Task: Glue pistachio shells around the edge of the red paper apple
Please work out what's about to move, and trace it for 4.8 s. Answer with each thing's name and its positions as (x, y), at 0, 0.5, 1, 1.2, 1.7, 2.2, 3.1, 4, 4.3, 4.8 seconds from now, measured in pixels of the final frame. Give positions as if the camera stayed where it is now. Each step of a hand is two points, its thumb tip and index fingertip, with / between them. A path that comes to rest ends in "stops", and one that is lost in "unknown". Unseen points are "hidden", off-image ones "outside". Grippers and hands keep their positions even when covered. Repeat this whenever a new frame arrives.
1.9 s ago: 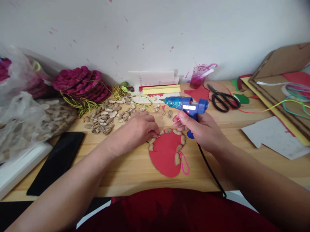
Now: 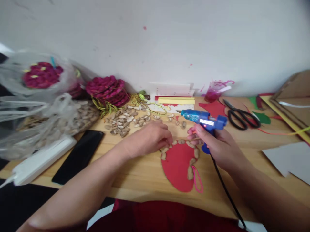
left hand: (170, 142)/(172, 145) (170, 143)/(171, 144) (147, 120)/(150, 122) (129, 116)/(134, 116) (130, 116)/(136, 116) (135, 115)/(138, 117) (126, 119)/(125, 118) (122, 124)/(126, 120) (134, 110)/(132, 110) (141, 106)/(146, 106)

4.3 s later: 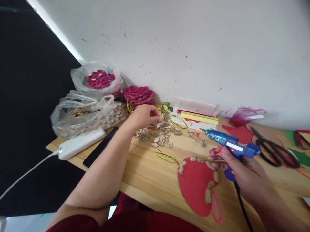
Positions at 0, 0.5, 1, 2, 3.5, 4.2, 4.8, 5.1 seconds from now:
blue hot glue gun: (232, 146) (235, 146) (240, 146) (252, 145) (245, 146) (245, 144) stops
left hand: (160, 119)/(158, 119) (172, 118)/(173, 118) (183, 125)/(179, 126) (208, 161)/(237, 152) (204, 160)/(222, 155) (186, 137)/(180, 137) (145, 120)/(153, 121) (142, 113)/(148, 110)
right hand: (219, 149)/(214, 151) (222, 148)/(215, 150) (226, 145)/(220, 147) (223, 154)/(223, 150) (217, 162)/(227, 159) (217, 154)/(224, 152) (222, 150)/(223, 147) (222, 149)/(223, 147)

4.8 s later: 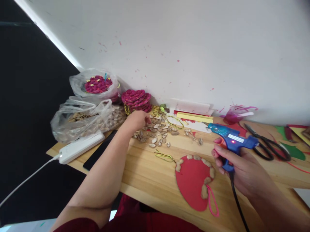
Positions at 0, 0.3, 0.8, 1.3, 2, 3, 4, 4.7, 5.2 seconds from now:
left hand: (143, 122)/(150, 122) (139, 115)/(145, 112) (144, 116)/(148, 112) (150, 114)/(151, 112) (146, 118)/(150, 116) (152, 116)/(154, 116) (156, 119)/(159, 119) (162, 122)/(166, 122) (169, 124)/(170, 123)

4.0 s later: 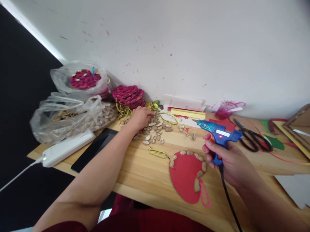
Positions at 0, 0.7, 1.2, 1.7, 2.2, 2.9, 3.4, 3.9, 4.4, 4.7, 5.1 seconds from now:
pistachio shell: hidden hidden (163, 122) (170, 139) stops
left hand: (149, 116)/(153, 116) (156, 119)/(159, 119) (162, 120)/(164, 120) (169, 138)/(171, 138) (158, 119)/(156, 122) (150, 132)/(154, 134) (158, 137)/(159, 137) (157, 136)/(159, 139) (160, 136)/(162, 138) (180, 151)/(181, 155) (180, 150)/(181, 154)

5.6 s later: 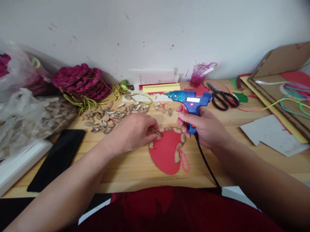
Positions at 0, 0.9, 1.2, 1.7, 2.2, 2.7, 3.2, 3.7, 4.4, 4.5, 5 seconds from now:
pistachio shell: (158, 137) (159, 135) (156, 138) (152, 145) (153, 154) stops
left hand: (156, 134)/(156, 132) (157, 133)/(153, 131) (159, 134)/(155, 133) (148, 144)/(153, 146) (148, 152)/(151, 153) (119, 111)/(119, 116) (108, 115)/(117, 116) (114, 120)/(119, 120) (136, 126)/(143, 127) (136, 124)/(143, 126) (132, 115)/(139, 117)

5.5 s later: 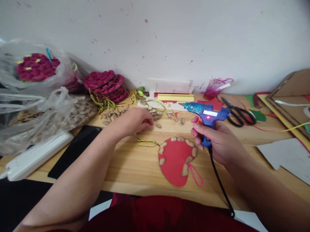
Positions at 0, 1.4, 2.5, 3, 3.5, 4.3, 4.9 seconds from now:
pistachio shell: (151, 127) (170, 140) (171, 142) (170, 142) (170, 142) (170, 142) hidden
left hand: (147, 125)/(152, 127) (169, 138)/(169, 140) (169, 138)/(171, 142) (169, 137)/(170, 141) (169, 138)/(170, 141) (169, 139)/(171, 144) (169, 139)/(168, 143)

